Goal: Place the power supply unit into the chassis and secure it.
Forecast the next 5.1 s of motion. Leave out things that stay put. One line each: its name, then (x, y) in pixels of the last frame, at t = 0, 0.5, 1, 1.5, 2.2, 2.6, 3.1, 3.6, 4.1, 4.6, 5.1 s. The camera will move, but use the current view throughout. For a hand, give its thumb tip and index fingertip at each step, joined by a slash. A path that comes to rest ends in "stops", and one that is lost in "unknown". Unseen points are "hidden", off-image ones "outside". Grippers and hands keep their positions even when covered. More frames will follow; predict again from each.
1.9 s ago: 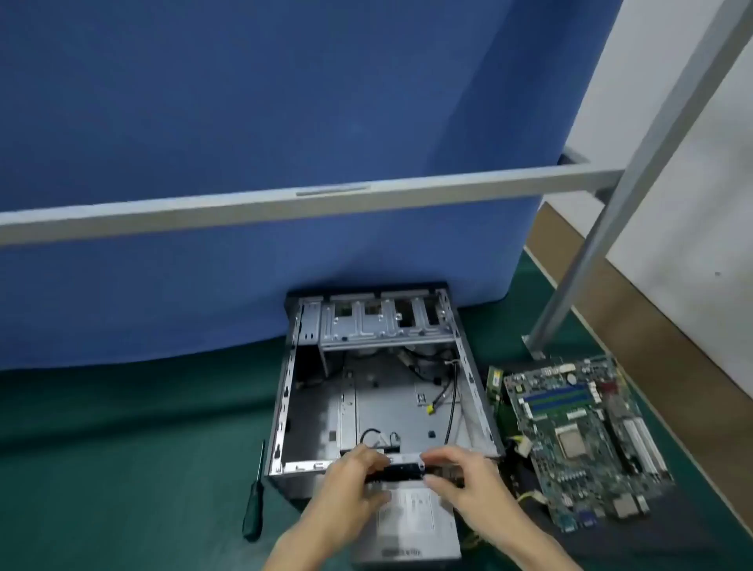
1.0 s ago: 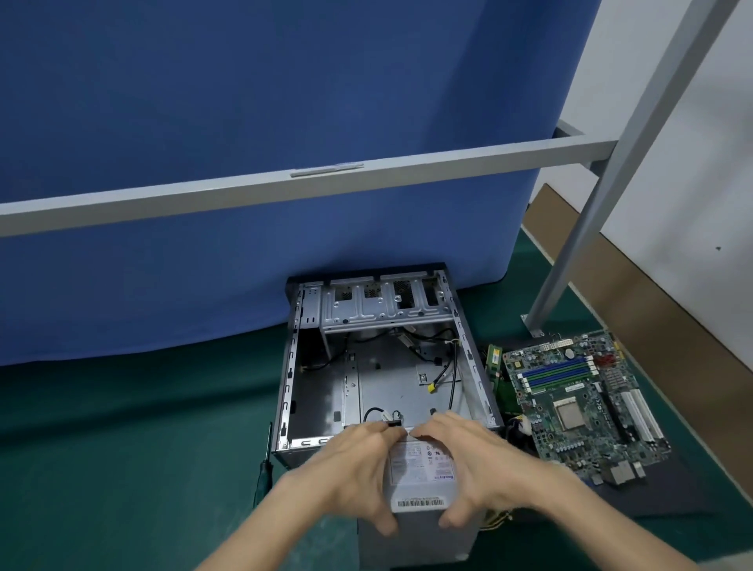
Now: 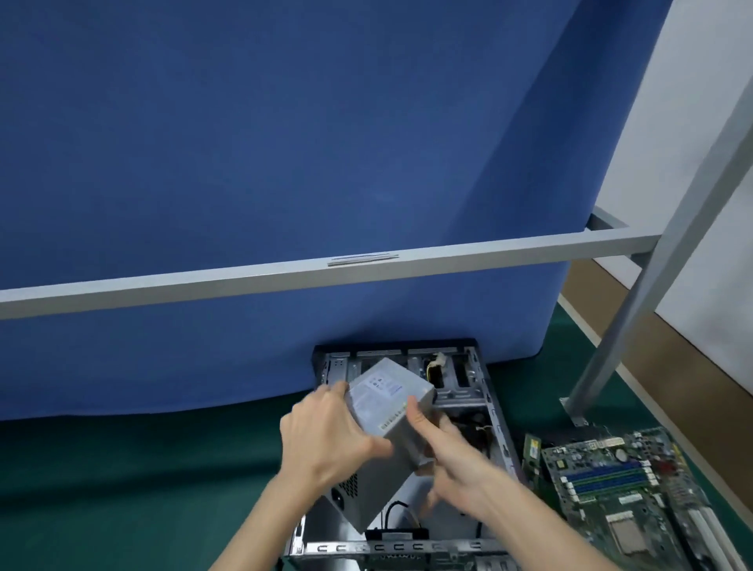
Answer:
gray power supply unit: (379, 438) (368, 419) (370, 430) (357, 452) (357, 462) (351, 476) (344, 475) (347, 486) (350, 488) (348, 490) (337, 483)
left hand: (394, 445)/(352, 406) (385, 439)/(342, 365) (393, 446)/(370, 375) (385, 469)/(350, 410) (362, 500)/(356, 405) (346, 518)/(351, 422) (331, 518)/(357, 409) (328, 521)/(363, 420) (331, 511)/(364, 423) (331, 526)/(368, 437) (322, 444)/(344, 405)
right hand: (400, 401)/(402, 412) (368, 403)/(377, 394) (368, 407)/(390, 408) (358, 440)/(381, 432) (353, 438)/(376, 427) (346, 454)/(358, 439) (343, 448)/(355, 430) (376, 496)/(368, 484) (370, 509)/(362, 493) (367, 488)/(364, 481) (328, 466)/(334, 446)

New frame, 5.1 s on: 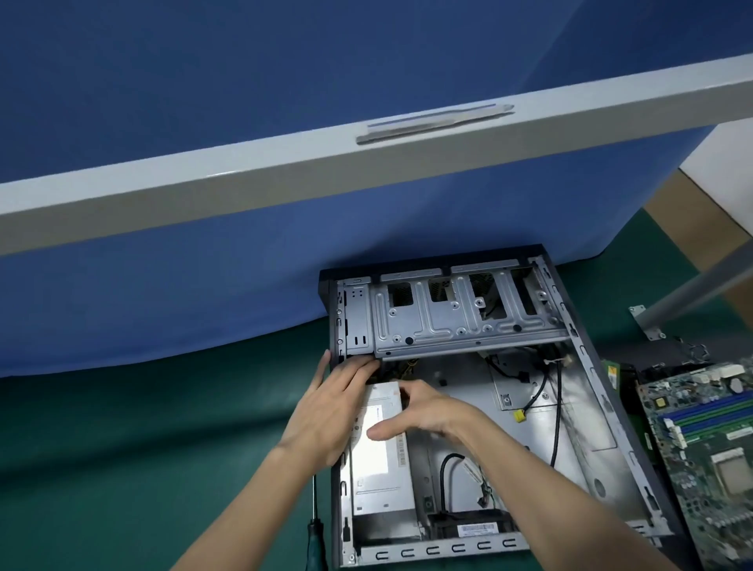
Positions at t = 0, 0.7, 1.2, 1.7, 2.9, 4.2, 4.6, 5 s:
gray power supply unit: (381, 453) (383, 477) stops
green-handled screwdriver: (315, 530) (315, 530) (315, 530) (315, 530) (272, 410) (434, 468) (436, 470) (480, 570)
left hand: (353, 406)/(377, 355) (349, 389)/(378, 355) (344, 403)/(376, 357) (345, 406)/(373, 370) (293, 408)/(276, 390) outside outside outside
right hand: (369, 441)/(367, 402) (374, 468)/(374, 429) (372, 469)/(376, 432) (365, 458)/(381, 408) (416, 441)/(418, 452) (446, 486)/(456, 473) (446, 488)/(456, 479) outside

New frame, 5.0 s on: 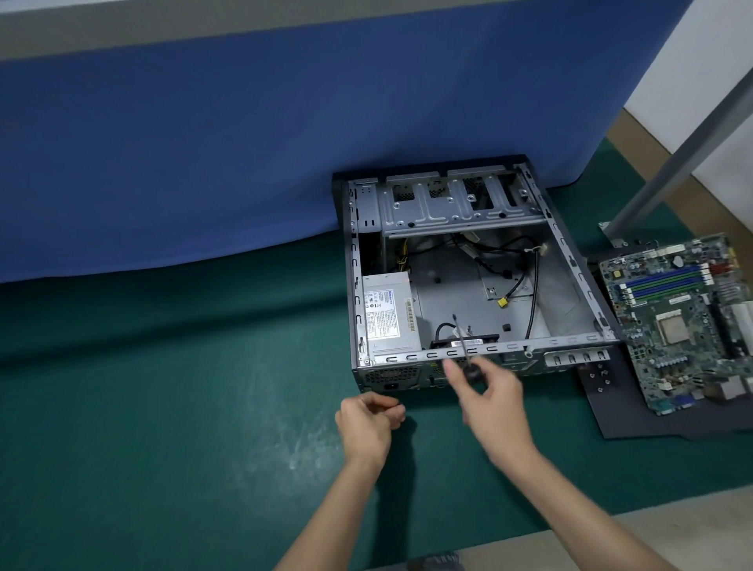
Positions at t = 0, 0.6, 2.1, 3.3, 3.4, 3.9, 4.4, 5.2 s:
green-handled screwdriver: (468, 363) (462, 418) (452, 412) (447, 441) (446, 440) (439, 436) (437, 435) (428, 439)
small metal screw: (398, 412) (414, 406) hidden (415, 392) stops
left hand: (402, 412)/(398, 409) (412, 402)/(414, 402) (411, 426)/(413, 407) (413, 401)/(415, 393) (414, 405)/(414, 394) (399, 413)/(409, 399) (400, 411)/(412, 398) (418, 403)/(422, 415)
right hand: (445, 358)/(459, 390) (431, 424)/(425, 417) (418, 408)/(412, 397) (437, 446)/(443, 460) (435, 445)/(442, 461) (429, 439)/(434, 457) (427, 436)/(432, 453) (412, 451)/(423, 454)

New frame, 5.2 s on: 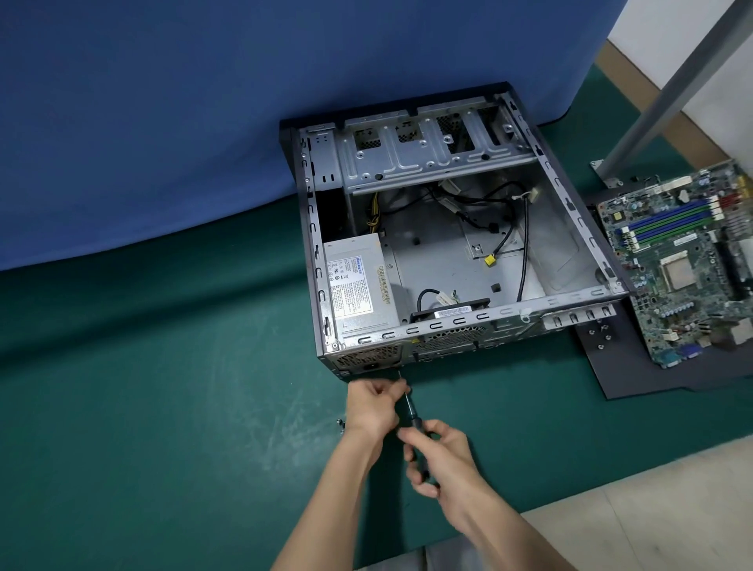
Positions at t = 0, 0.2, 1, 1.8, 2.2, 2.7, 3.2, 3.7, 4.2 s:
left hand: (403, 381)/(409, 394) (404, 380)/(405, 393) (411, 402)/(409, 401) (411, 428)/(410, 403) (433, 399)/(404, 403) (371, 256)/(359, 229) stops
right hand: (400, 436)/(412, 437) (408, 437)/(418, 443) (410, 417)/(405, 425) (397, 457)/(399, 452) (401, 448)/(416, 442) (399, 430)/(426, 426) (398, 431)/(419, 428) (404, 430)/(423, 428) (399, 435)/(416, 432)

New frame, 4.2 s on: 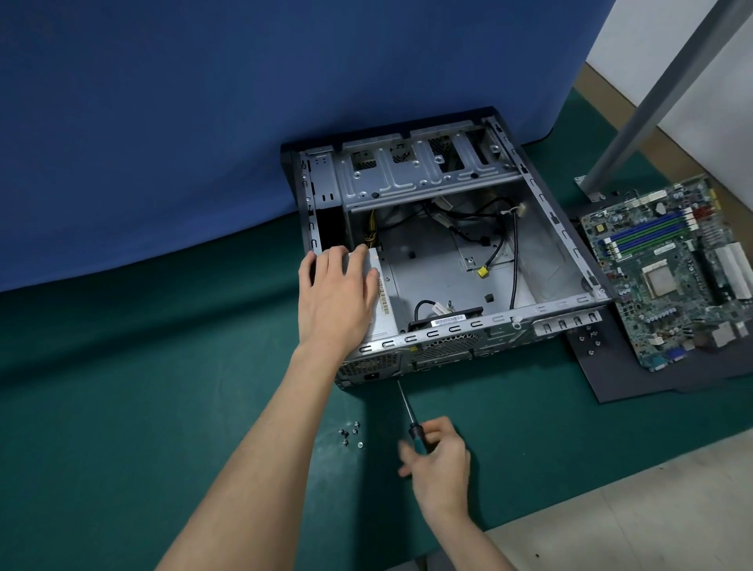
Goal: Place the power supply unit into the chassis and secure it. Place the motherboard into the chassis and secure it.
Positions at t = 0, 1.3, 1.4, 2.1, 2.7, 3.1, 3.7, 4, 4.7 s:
green-handled screwdriver: (415, 429) (418, 432) (421, 436) (418, 394) stops
green motherboard: (671, 271) (671, 271) (671, 271) (671, 271) (671, 271) (671, 271) (660, 279) (661, 279) (750, 178)
left hand: (369, 267)/(357, 245) (369, 268)/(359, 244) (370, 267)/(359, 242) (364, 278)/(357, 245) (447, 277)/(446, 258) (609, 238)/(588, 269) (597, 248)/(578, 277) (590, 249)/(565, 278) (585, 259)/(571, 283)
right hand: (400, 443)/(417, 439) (402, 425)/(404, 429) (401, 426)/(406, 434) (429, 393)/(412, 374) (595, 305)/(586, 299) (686, 263)/(676, 265) (709, 348)/(688, 322) outside/(709, 324) outside

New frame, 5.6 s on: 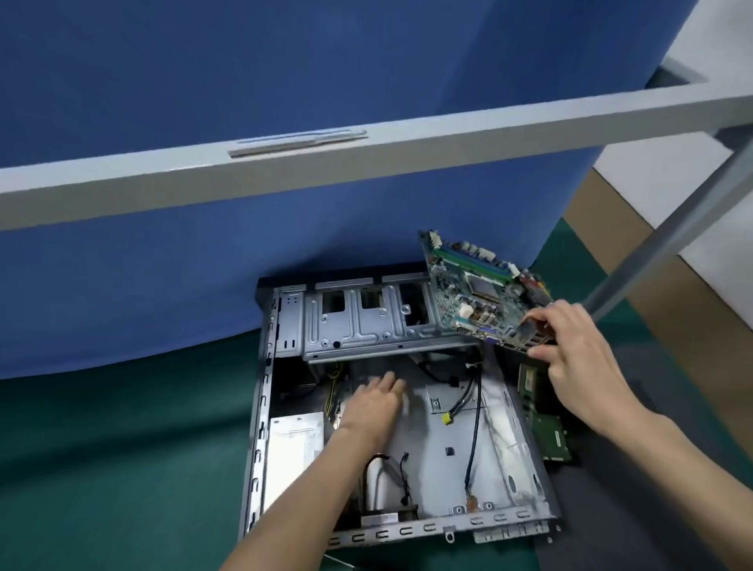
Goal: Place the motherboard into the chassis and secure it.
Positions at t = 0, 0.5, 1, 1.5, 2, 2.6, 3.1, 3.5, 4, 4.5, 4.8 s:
green motherboard: (491, 294) (482, 285) (484, 285) (488, 287) (486, 290) (494, 298) (549, 348) (562, 460) (455, 516) (413, 456) (405, 443)
black cables with yellow and orange connectors: (468, 404) (468, 404) (463, 402) (458, 401) (449, 425) (443, 400) (424, 337) (421, 338) (420, 345) (425, 340) (429, 338)
left hand: (377, 407)/(400, 365) (437, 349)/(423, 336) unknown
right hand: (545, 354)/(529, 325) (534, 335)/(517, 308) (539, 337)/(519, 309) (541, 340)/(524, 311) (537, 340)/(523, 314) (561, 354)/(539, 325) (654, 432)/(620, 394) outside/(674, 533) (585, 570)/(535, 567) (471, 480)/(435, 464) (447, 467)/(418, 447)

